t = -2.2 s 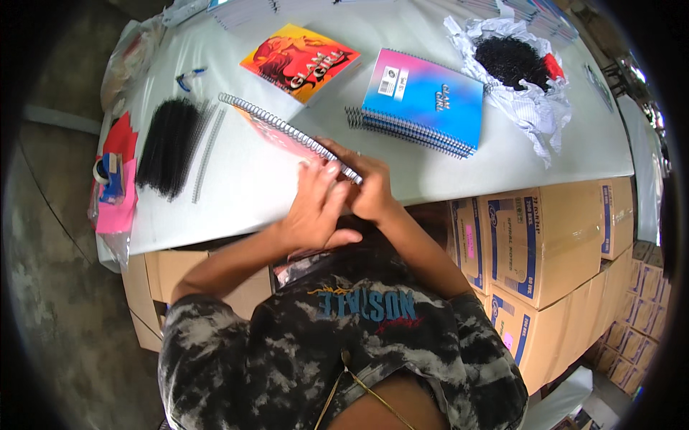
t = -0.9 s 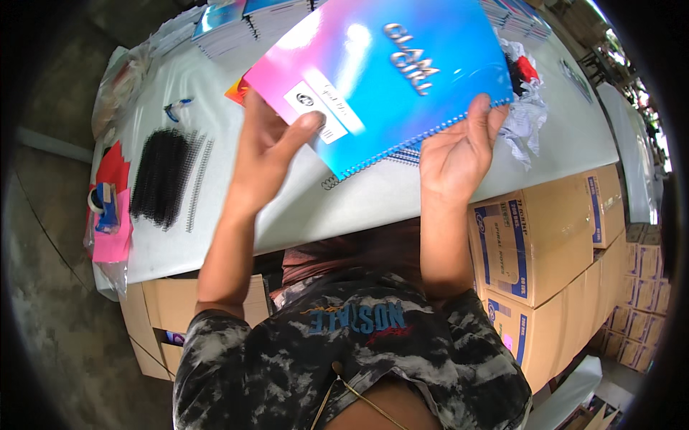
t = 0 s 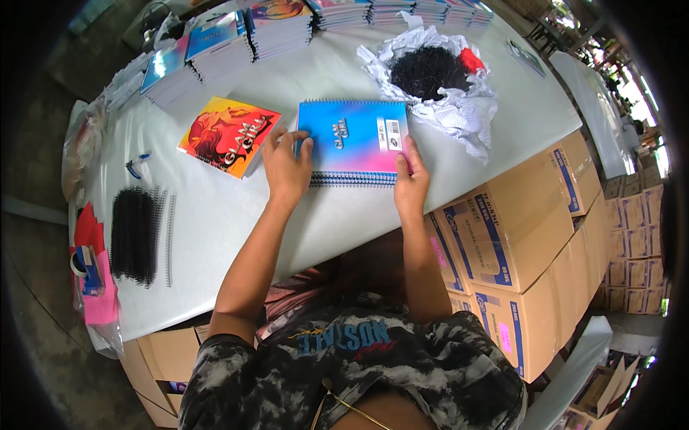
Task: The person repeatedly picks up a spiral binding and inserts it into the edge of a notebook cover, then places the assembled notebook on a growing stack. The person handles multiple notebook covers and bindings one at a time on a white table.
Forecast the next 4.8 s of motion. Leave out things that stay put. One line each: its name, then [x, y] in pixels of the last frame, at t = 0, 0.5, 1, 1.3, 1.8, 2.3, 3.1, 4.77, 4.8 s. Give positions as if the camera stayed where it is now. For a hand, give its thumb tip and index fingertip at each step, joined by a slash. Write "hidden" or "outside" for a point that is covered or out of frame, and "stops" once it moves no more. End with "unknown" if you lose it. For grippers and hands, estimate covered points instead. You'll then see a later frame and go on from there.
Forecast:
Glam Girl notebook: [229, 135] [229, 135] [202, 185] [243, 240] [265, 220] [261, 213] [262, 216] [263, 251] [264, 250]
black spiral binding coil: [170, 239] [170, 239] [170, 245] [169, 248] [169, 254] [188, 227] [175, 223] [188, 238] [185, 238]
left hand: [301, 132]/[294, 129] [290, 147]/[282, 150] [186, 229]/[185, 210] [173, 278]/[158, 216] [188, 225]/[185, 214] [190, 215]/[203, 225] [194, 212]/[187, 190] [267, 290]/[209, 241] [265, 282]/[202, 230]
right hand: [401, 152]/[411, 136] [399, 153]/[410, 141] [303, 235]/[304, 211] [290, 227]/[285, 211] [306, 217]/[296, 200] [304, 206]/[293, 191] [305, 211]/[292, 198] [290, 253]/[275, 238] [289, 255]/[273, 240]

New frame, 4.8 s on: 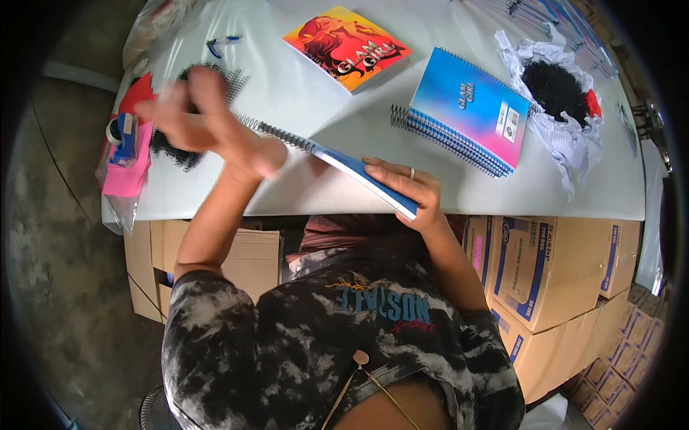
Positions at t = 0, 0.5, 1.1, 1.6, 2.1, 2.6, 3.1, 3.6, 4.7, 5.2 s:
Glam Girl notebook: [361, 178] [355, 176] [343, 163] [318, 147] [320, 140] [353, 187] [358, 179] [513, 102] [475, 110] [468, 110]
black spiral binding coil: [269, 130] [292, 136] [306, 133] [302, 127] [311, 127] [385, 158] [404, 159] [483, 82] [464, 142] [456, 141]
left hand: [336, 213]/[297, 129] [353, 234]/[350, 180] [363, 243]/[367, 175] [378, 219]/[367, 141] [376, 230]/[348, 161] [331, 144]/[338, 131] [346, 128]/[339, 102] [423, 94]/[418, 86] [422, 116]/[412, 102] [397, 94]/[396, 80]
right hand: [375, 195]/[369, 173] [379, 190]/[372, 170] [367, 180]/[364, 154] [351, 185]/[347, 152] [337, 191]/[341, 137] [356, 153]/[359, 145] [379, 146]/[400, 132] [502, 169]/[514, 163] [533, 128]/[535, 118] [516, 154]/[524, 145]

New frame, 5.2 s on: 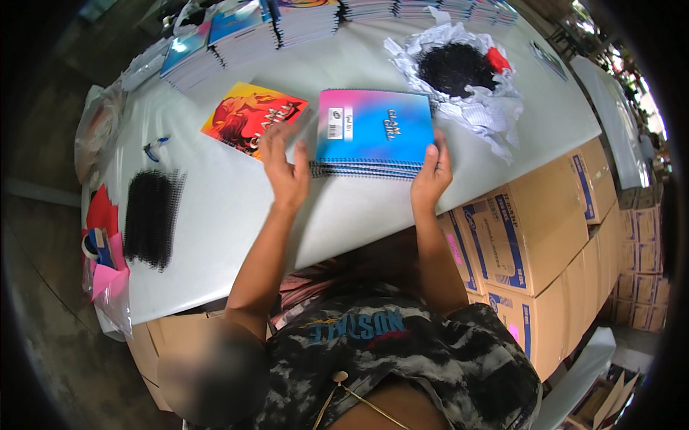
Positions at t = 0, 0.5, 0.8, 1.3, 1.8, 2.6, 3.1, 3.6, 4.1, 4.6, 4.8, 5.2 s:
Glam Girl notebook: [253, 118] [258, 204] [278, 201] [296, 195] [299, 187] [300, 187] [300, 186] [299, 186] [293, 205] [292, 223] [287, 221] [287, 231]
black spiral binding coil: hidden hidden hidden [172, 209] [180, 212] [187, 204] [196, 211] [189, 199] [198, 201] [184, 216] [198, 209] [184, 229]
left hand: [302, 145]/[297, 133] [175, 234]/[183, 210] [230, 229]/[212, 195] [190, 204]/[181, 202] [192, 197]/[181, 198] [196, 189]/[207, 195] [201, 189]/[213, 213] [212, 196]/[207, 187] [213, 209]/[205, 190] [253, 244]/[178, 206] [287, 270]/[242, 224] [245, 258]/[171, 210]
right hand: [432, 147]/[438, 134] [304, 235]/[289, 232] [307, 203]/[300, 193] [319, 199]/[309, 182] [323, 191]/[315, 174] [323, 191]/[314, 172] [323, 190]/[313, 174] [324, 193]/[313, 180] [319, 209]/[303, 195] [315, 227]/[297, 215] [309, 225]/[293, 212] [306, 246]/[292, 233]

